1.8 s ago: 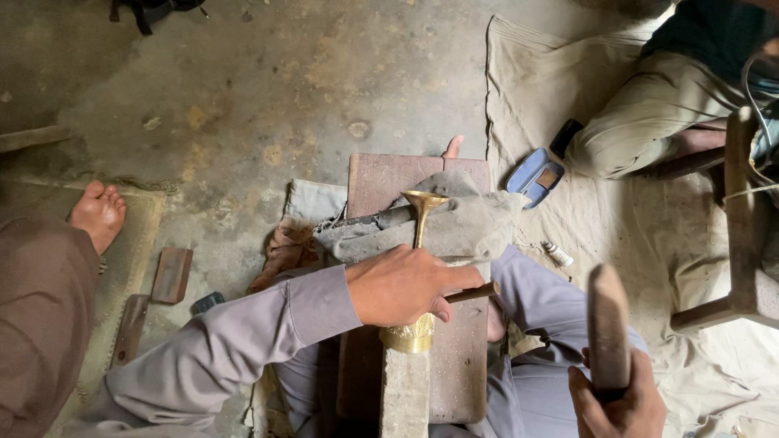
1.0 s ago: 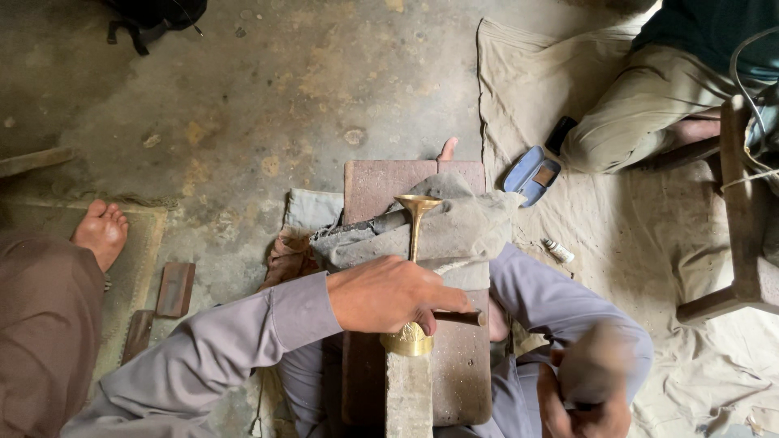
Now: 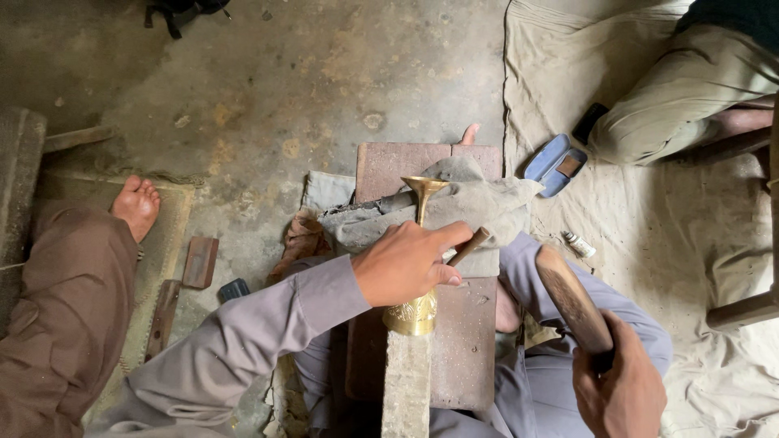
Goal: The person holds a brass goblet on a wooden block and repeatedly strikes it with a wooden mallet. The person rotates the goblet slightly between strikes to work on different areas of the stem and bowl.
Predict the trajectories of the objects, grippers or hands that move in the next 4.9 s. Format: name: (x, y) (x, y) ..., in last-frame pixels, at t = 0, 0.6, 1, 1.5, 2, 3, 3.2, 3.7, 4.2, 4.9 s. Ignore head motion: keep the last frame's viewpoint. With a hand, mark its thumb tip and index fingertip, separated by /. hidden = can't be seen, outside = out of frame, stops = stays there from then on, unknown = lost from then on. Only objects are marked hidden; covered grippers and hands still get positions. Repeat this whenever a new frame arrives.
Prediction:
wooden mallet stick: (582, 311) (561, 267) (576, 278) (600, 274) (588, 271) (520, 210) (534, 214) (580, 232) (570, 257) (570, 241)
small metal chisel: (463, 253) (461, 255) (461, 261) (456, 262) (439, 249) (394, 256) (394, 259) (433, 242) (446, 250) (379, 251)
left hand: (460, 280)/(462, 238) (457, 282)/(454, 249) (452, 288)/(459, 256) (451, 285)/(459, 250) (442, 277)/(434, 239) (416, 270)/(393, 266) (414, 271)/(397, 270) (441, 270)/(432, 232) (444, 280)/(442, 243) (400, 264)/(386, 261)
right hand: (579, 348)/(603, 312) (577, 284)/(568, 247) (590, 297)/(580, 259) (578, 315)/(597, 276) (600, 296)/(606, 258) (534, 220)/(514, 177) (544, 223)/(530, 187) (602, 261)/(604, 218) (584, 284)/(581, 242) (589, 270)/(590, 227)

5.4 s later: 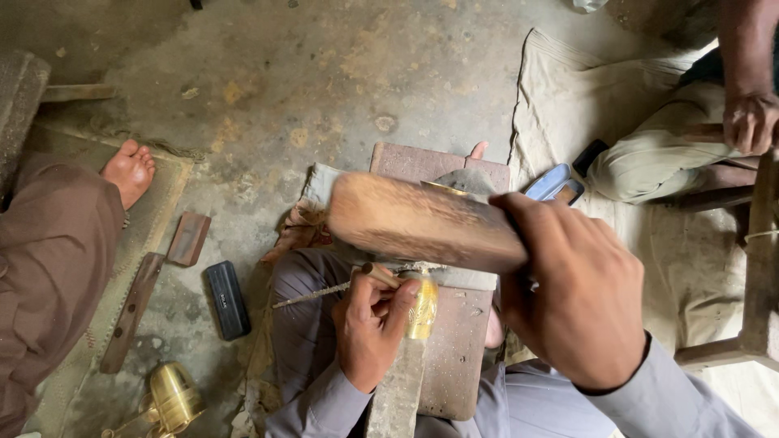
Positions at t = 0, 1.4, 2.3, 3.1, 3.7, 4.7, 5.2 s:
wooden mallet stick: (481, 237) (545, 360) (601, 256) (561, 231) (512, 245) (570, 299) (600, 312)
small metal chisel: (386, 277) (468, 321) (448, 265) (394, 274) (390, 285) (448, 276) (423, 253)
left hand: (412, 289)/(395, 284) (448, 306)/(479, 315) (449, 289)/(447, 256) (417, 286)/(402, 280) (411, 290)/(395, 286) (446, 298)/(448, 269) (434, 271)/(421, 256)
right hand: (512, 268)/(501, 195) (554, 375)/(574, 352) (576, 301)/(612, 260) (526, 222)/(503, 189) (523, 266)/(520, 191) (587, 319)/(590, 277) (600, 344)/(629, 301)

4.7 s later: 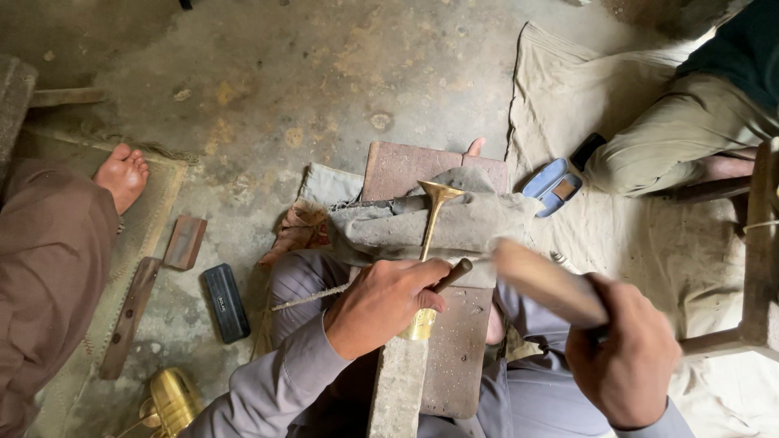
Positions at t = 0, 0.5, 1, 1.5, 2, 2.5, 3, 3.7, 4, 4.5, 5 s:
wooden mallet stick: (572, 298) (603, 310) (605, 256) (543, 225) (532, 221) (573, 302) (648, 267) (539, 208) (538, 205) (641, 260) (564, 212)
small metal chisel: (448, 279) (421, 256) (430, 268) (421, 260) (399, 274) (391, 249) (449, 282) (400, 259) (409, 256) (459, 268) (421, 254)
left hand: (446, 301)/(448, 272) (433, 275)/(420, 259) (440, 298)/(428, 266) (433, 286)/(416, 266) (419, 293)/(401, 283) (405, 270)/(394, 260) (444, 307)/(444, 277) (422, 277)/(405, 274) (428, 277)/(410, 267) (456, 301)/(447, 261) (432, 283)/(419, 272)
right hand: (590, 318)/(592, 275) (603, 343)/(632, 299) (596, 289)/(624, 248) (570, 252)/(567, 207) (561, 234)/(551, 189) (608, 320)/(605, 257) (592, 315)/(623, 284) (535, 210)/(514, 165) (550, 210)/(521, 185) (591, 307)/(608, 262) (562, 223)/(534, 195)

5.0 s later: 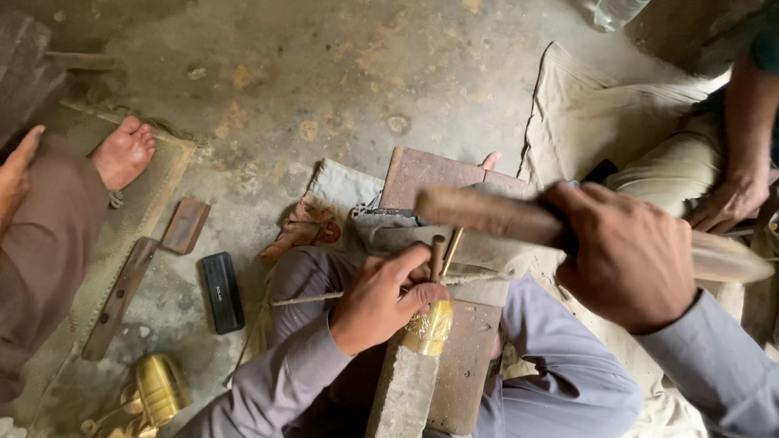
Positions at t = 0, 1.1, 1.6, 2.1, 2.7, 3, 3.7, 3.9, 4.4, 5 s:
wooden mallet stick: (584, 234) (538, 150) (553, 206) (614, 227) (570, 220) (584, 213) (570, 196) (589, 222) (603, 270) (598, 272)
small metal chisel: (437, 260) (381, 272) (419, 253) (453, 258) (434, 252) (425, 257) (422, 249) (433, 253) (455, 262) (458, 266)
left hand: (446, 291)/(432, 277) (406, 280)/(396, 278) (431, 277)/(422, 267) (455, 286)/(440, 271) (444, 283)/(423, 274) (439, 287)/(428, 272) (437, 275)/(425, 270) (441, 279)/(434, 268) (454, 297)/(448, 273) (458, 295)/(449, 277)
right hand: (581, 245)/(555, 214) (440, 197)/(462, 188) (560, 185)/(552, 170) (638, 261)/(630, 204) (588, 230)/(559, 206) (569, 208)/(544, 197) (575, 200)/(559, 170) (582, 216)/(567, 207) (624, 287)/(611, 252) (620, 296)/(630, 261)

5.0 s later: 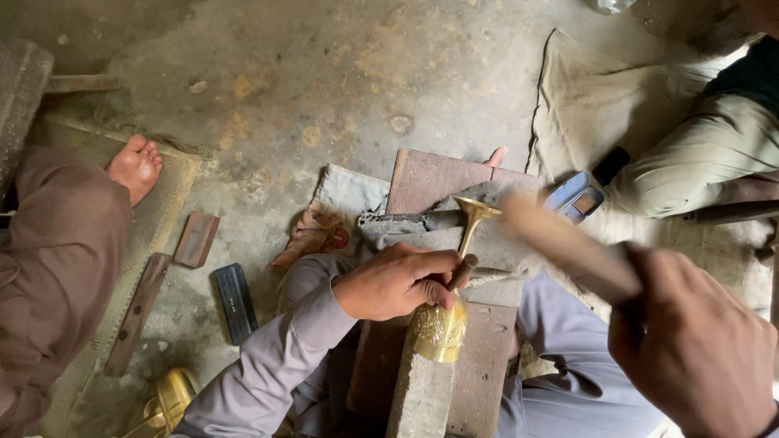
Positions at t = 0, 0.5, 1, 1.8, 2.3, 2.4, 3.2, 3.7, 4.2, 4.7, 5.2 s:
wooden mallet stick: (609, 275) (623, 296) (611, 243) (574, 228) (597, 269) (603, 282) (621, 290) (606, 303) (613, 335) (648, 312) (692, 283)
small metal chisel: (460, 275) (434, 248) (479, 266) (479, 261) (458, 256) (466, 266) (480, 278) (481, 278) (479, 286) (482, 280) (486, 279)
left hand: (460, 306)/(451, 286) (442, 271)/(442, 244) (486, 291)/(473, 266) (485, 285)/(474, 268) (469, 283)/(460, 261) (476, 297)/(465, 269) (481, 306)/(473, 273) (482, 307)/(478, 271) (482, 313)/(470, 278) (482, 307)/(473, 270) (484, 306)/(481, 269)
right hand: (633, 300)/(643, 263) (630, 326)/(675, 296) (592, 291)/(617, 271) (572, 276)/(581, 250) (596, 311)/(617, 264) (599, 330)/(614, 270) (610, 330)/(634, 283) (632, 333)/(638, 288) (618, 347)/(618, 305) (635, 332)/(663, 290) (635, 333)/(678, 304)

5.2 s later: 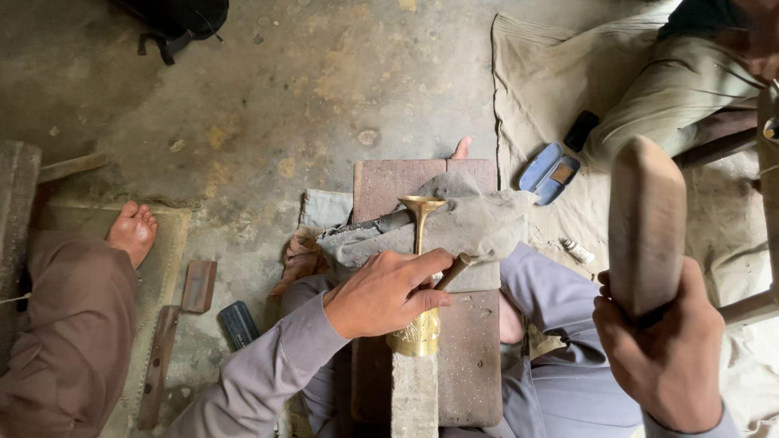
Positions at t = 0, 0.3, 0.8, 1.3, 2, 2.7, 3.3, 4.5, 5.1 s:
wooden mallet stick: (645, 237) (590, 307) (591, 310) (604, 274) (562, 251) (579, 268) (593, 271) (569, 266) (584, 303)
small metal chisel: (449, 275) (451, 278) (450, 278) (420, 278) (430, 276) (430, 280) (428, 284) (427, 286) (411, 278)
left hand: (451, 301)/(444, 266) (452, 305)/(444, 270) (449, 305)/(441, 270) (435, 301)/(421, 274) (442, 299)/(424, 269) (442, 300)/(424, 270) (441, 302)/(421, 274) (437, 307)/(420, 288) (434, 295)/(427, 278)
right hand: (602, 299)/(636, 261) (596, 319)/(590, 277) (594, 320)/(594, 282) (588, 298)/(611, 254) (575, 277)/(570, 241) (583, 286)/(570, 245) (592, 289)/(579, 248) (577, 290)/(581, 239) (599, 324)/(585, 272)

